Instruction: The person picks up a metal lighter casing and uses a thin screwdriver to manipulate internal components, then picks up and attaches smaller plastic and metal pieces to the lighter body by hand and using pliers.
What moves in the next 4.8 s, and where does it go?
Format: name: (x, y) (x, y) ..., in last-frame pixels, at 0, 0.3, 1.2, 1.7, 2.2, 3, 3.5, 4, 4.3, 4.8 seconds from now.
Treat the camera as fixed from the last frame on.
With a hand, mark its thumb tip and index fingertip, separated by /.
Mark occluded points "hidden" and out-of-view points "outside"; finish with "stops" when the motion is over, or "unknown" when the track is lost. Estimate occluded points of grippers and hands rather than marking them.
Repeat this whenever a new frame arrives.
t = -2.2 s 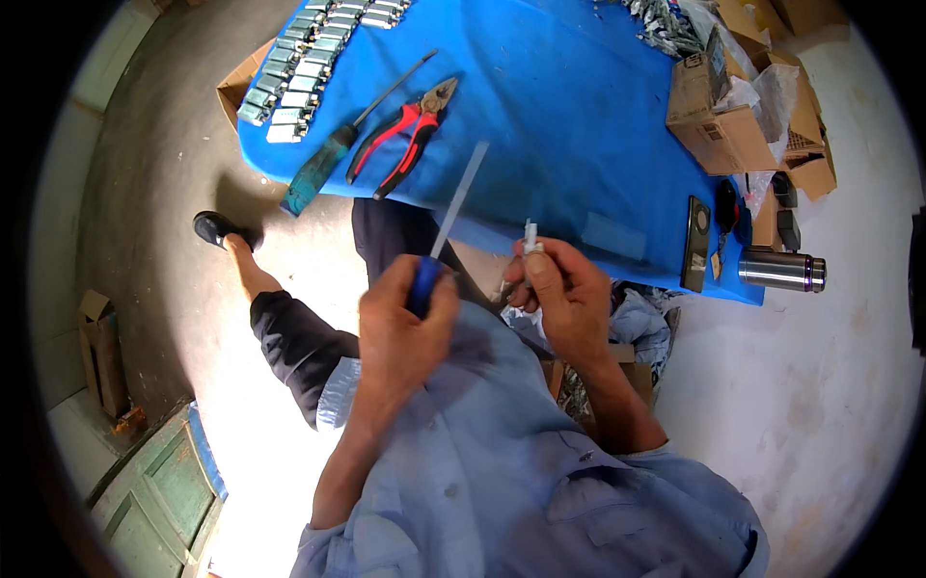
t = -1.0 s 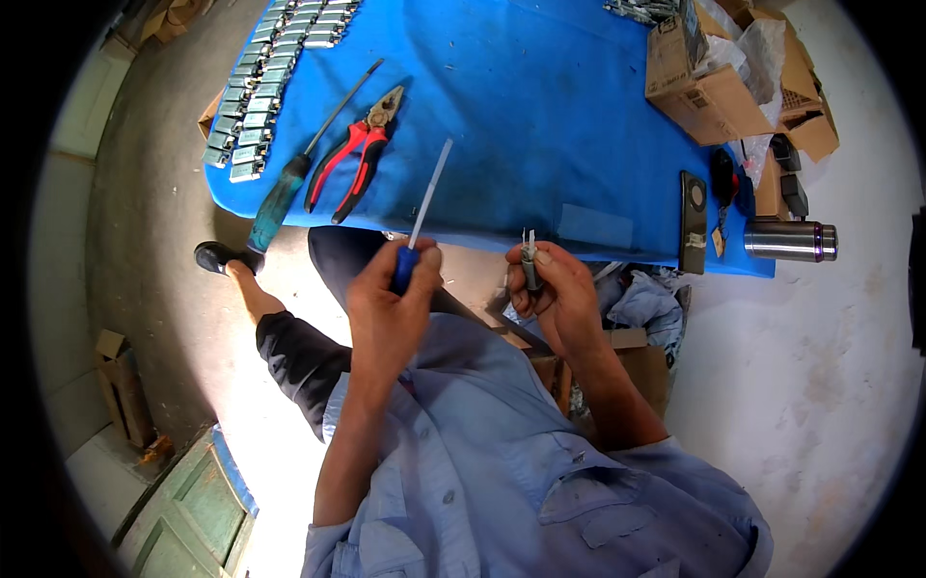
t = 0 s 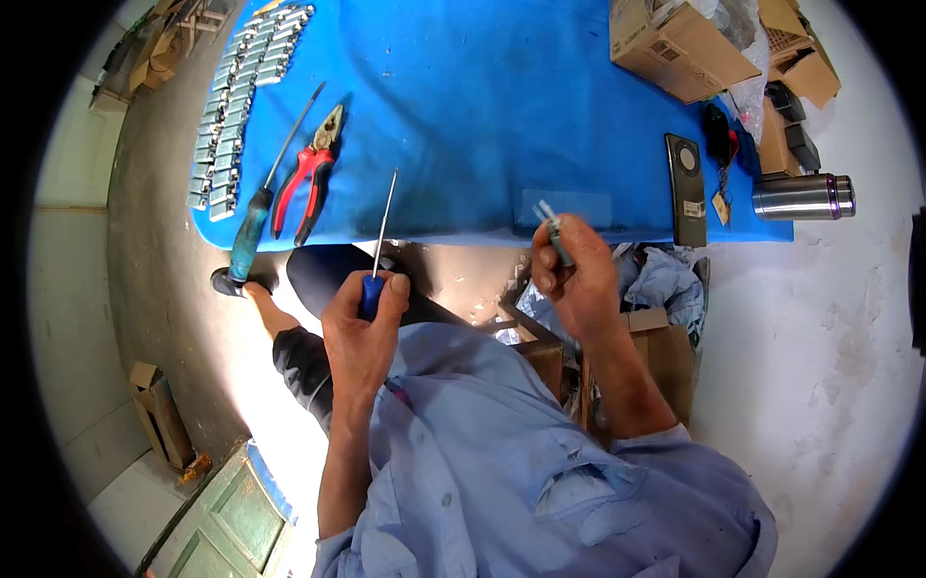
blue-handled thin screwdriver: (376, 266) (374, 243) (307, 324) (263, 357) (247, 379) (257, 371) (263, 373) (269, 369) (258, 366) (251, 367)
metal lighter casing: (560, 246) (541, 266) (404, 321) (348, 339) (316, 363) (307, 359) (309, 361) (318, 365) (314, 360) (312, 356)
small white plastic insert: (547, 215) (518, 243) (381, 326) (325, 345) (302, 365) (296, 363) hidden hidden hidden (300, 357)
left hand: (402, 275)/(394, 282) (400, 262)/(384, 253) (355, 336)/(356, 326) (311, 361)/(301, 352) (283, 379)/(271, 371) (280, 379)/(270, 373) (283, 381)/(274, 375) (291, 384)/(280, 376) (284, 376)/(276, 369) (280, 375)/(277, 367)
right hand: (566, 220)/(541, 238) (542, 231)/(523, 272) (404, 325)/(392, 319) (348, 357)/(334, 331) (325, 380)/(304, 355) (316, 372)/(295, 353) (320, 371)/(295, 356) (326, 367)/(301, 360) (319, 376)/(304, 354) (314, 374)/(303, 345)

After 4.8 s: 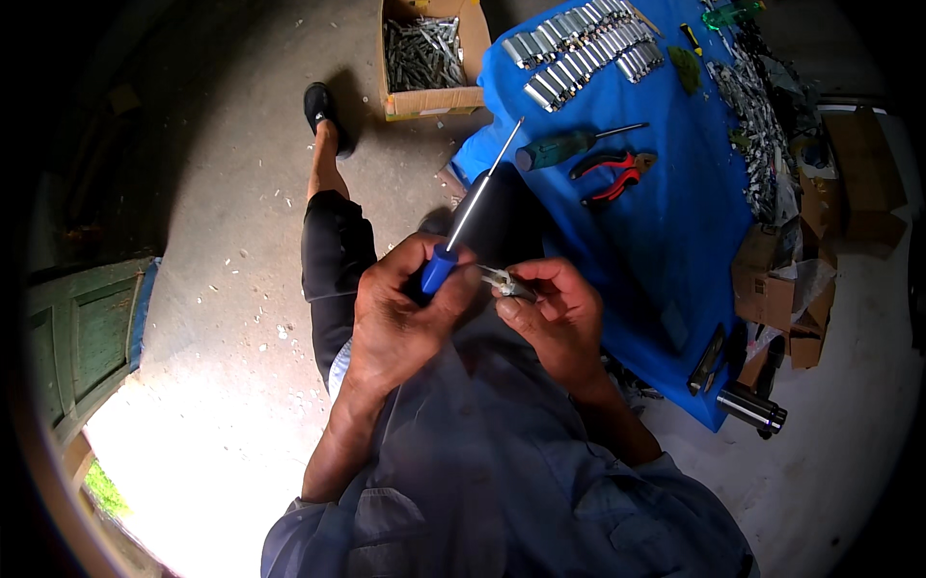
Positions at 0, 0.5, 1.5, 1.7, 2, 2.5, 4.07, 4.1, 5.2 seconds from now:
blue-handled thin screwdriver: (453, 241) (447, 241) (595, 118) (627, 123) (691, 162) (704, 180) stops
metal lighter casing: (518, 289) (516, 288) (686, 213) (686, 231) (705, 228) (713, 194) (693, 199) stops
red and black pliers: (621, 171) (621, 171) (621, 171) (621, 171) hidden hidden (640, 203) (648, 201) (640, 228)
small white plastic insert: (495, 277) (494, 278) (684, 200) (682, 220) (704, 217) (714, 183) (689, 191) stops
left hand: (472, 277)/(464, 265) (470, 273)/(463, 267) (527, 144)/(542, 109) (566, 140)/(579, 111) (649, 161)/(660, 141) (659, 166)/(672, 146) (652, 229)/(609, 202) (664, 227)/(617, 199) (649, 277)/(627, 232)
right hand: (502, 304)/(511, 271) (503, 305)/(505, 273) (695, 216)/(680, 207) (692, 232)/(681, 223) (712, 232)/(702, 222) (719, 197)/(707, 192) (702, 198)/(686, 195) stops

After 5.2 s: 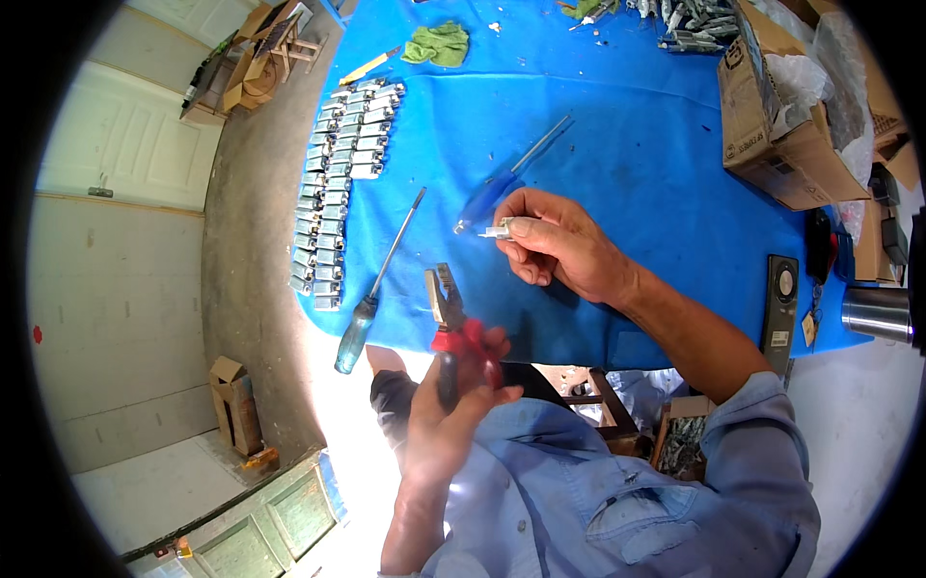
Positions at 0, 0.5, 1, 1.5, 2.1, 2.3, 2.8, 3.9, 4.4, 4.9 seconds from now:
metal lighter casing: (514, 228) (509, 230) (508, 235) (497, 242) (501, 223) (521, 209) (516, 230) (513, 247) (509, 264) (492, 264)
red and black pliers: (457, 337) (465, 311) (470, 307) (460, 309) (558, 346) (453, 316) (458, 345) (453, 299) (464, 304) (464, 304)
small white plastic insert: (495, 231) (490, 232) (488, 234) (475, 239) (487, 208) (504, 185) (490, 213) (481, 236) (484, 259) (476, 260)
left hand: (488, 387)/(476, 330) (472, 353)/(448, 302) (477, 339)/(456, 301) (468, 335)/(452, 321) (547, 367)/(555, 351) (473, 342)/(479, 328) (469, 377)/(456, 345) (468, 310)/(436, 278) (472, 263)/(474, 251) (459, 258)/(459, 270)
right hand: (512, 222)/(503, 237) (507, 225)/(501, 241) (508, 231)/(500, 245) (493, 261)/(495, 235) (510, 225)/(498, 252) (527, 196)/(508, 239) (522, 195)/(491, 257) (513, 207)/(497, 283) (503, 225)/(498, 300) (491, 247)/(494, 287)

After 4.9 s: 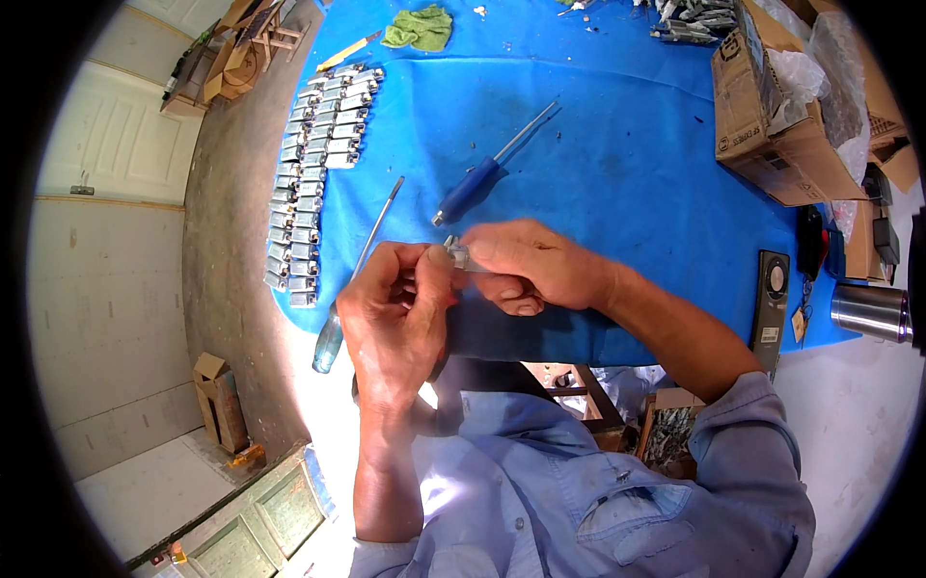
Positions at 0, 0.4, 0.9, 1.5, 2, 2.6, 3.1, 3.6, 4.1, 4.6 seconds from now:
metal lighter casing: (473, 259) (482, 256) (476, 265) (478, 250) (478, 250) (482, 249) (484, 233) (476, 242) (462, 260) (462, 261)
small white plastic insert: (456, 254) (450, 258) (438, 263) (410, 278) (391, 294) (423, 303) (432, 315) (392, 387) (403, 417) (408, 413)
left hand: (438, 253)/(438, 265) (429, 247)/(427, 275) (417, 243)/(424, 277) (378, 274)/(403, 272) (372, 295)/(389, 292) (397, 299)/(416, 288) (412, 318)/(419, 304) (375, 391)/(383, 378) (388, 420)/(396, 410) (391, 413)/(401, 405)
right hand: (472, 240)/(475, 282) (464, 272)/(463, 261) (467, 279)/(462, 250) (479, 260)/(473, 237) (479, 260)/(473, 239) (481, 257)/(476, 238) (481, 250)/(480, 226) (482, 250)/(471, 228) (486, 265)/(465, 239) (531, 359)/(524, 337)

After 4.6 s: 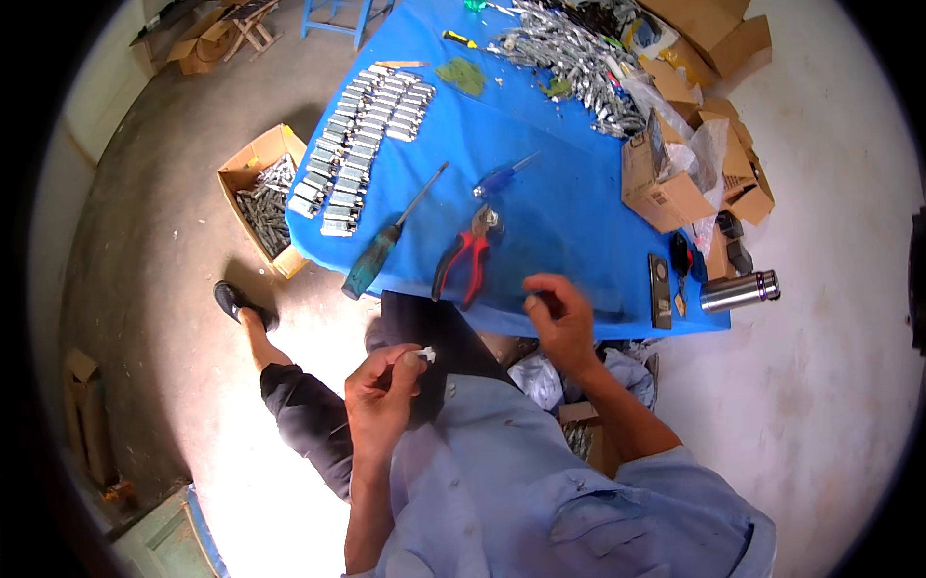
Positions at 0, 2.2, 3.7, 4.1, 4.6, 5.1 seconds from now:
green-handled screwdriver: (391, 233) (391, 233) (393, 236) (491, 246) (557, 262) (557, 260)
left hand: (409, 355)/(417, 349) (534, 464)/(559, 422) (368, 286)/(349, 258) (468, 304)/(444, 287) (540, 303)/(525, 281) (517, 345)/(501, 318)
right hand: (529, 304)/(524, 287) (533, 403)/(530, 405) (531, 401)/(530, 403) (532, 403)/(531, 405) (526, 404)/(524, 406) (523, 401)/(523, 404)

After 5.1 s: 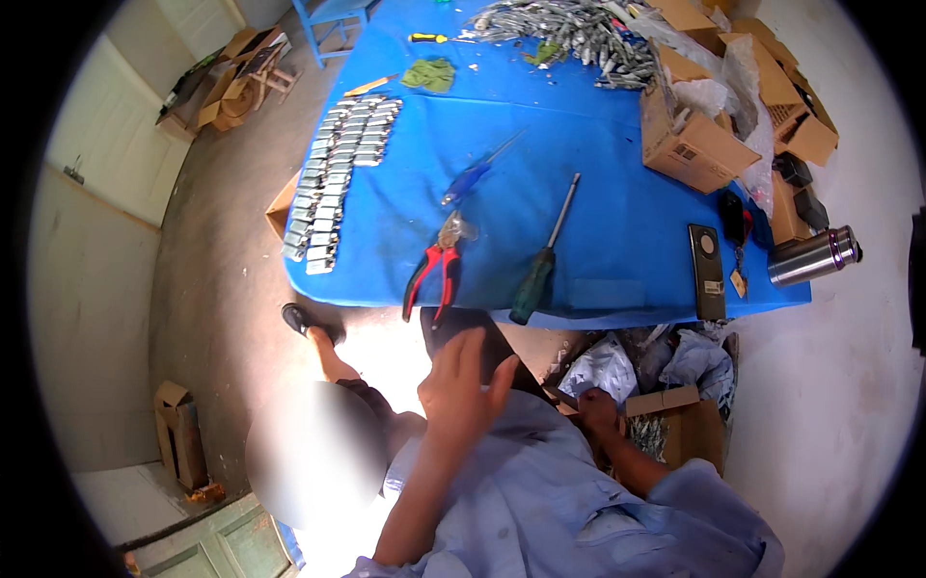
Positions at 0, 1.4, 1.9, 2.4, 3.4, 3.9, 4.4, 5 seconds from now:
left hand: (507, 356)/(481, 331) (263, 411)/(276, 404) (203, 321)/(218, 317) (305, 317)/(312, 317) (300, 282)/(323, 278) (299, 300)/(325, 297) (311, 291)/(339, 295) (318, 295)/(345, 306)
right hand: (582, 395)/(584, 398) (613, 236)/(616, 231) (601, 236)/(605, 232) (607, 245)/(610, 240) stops

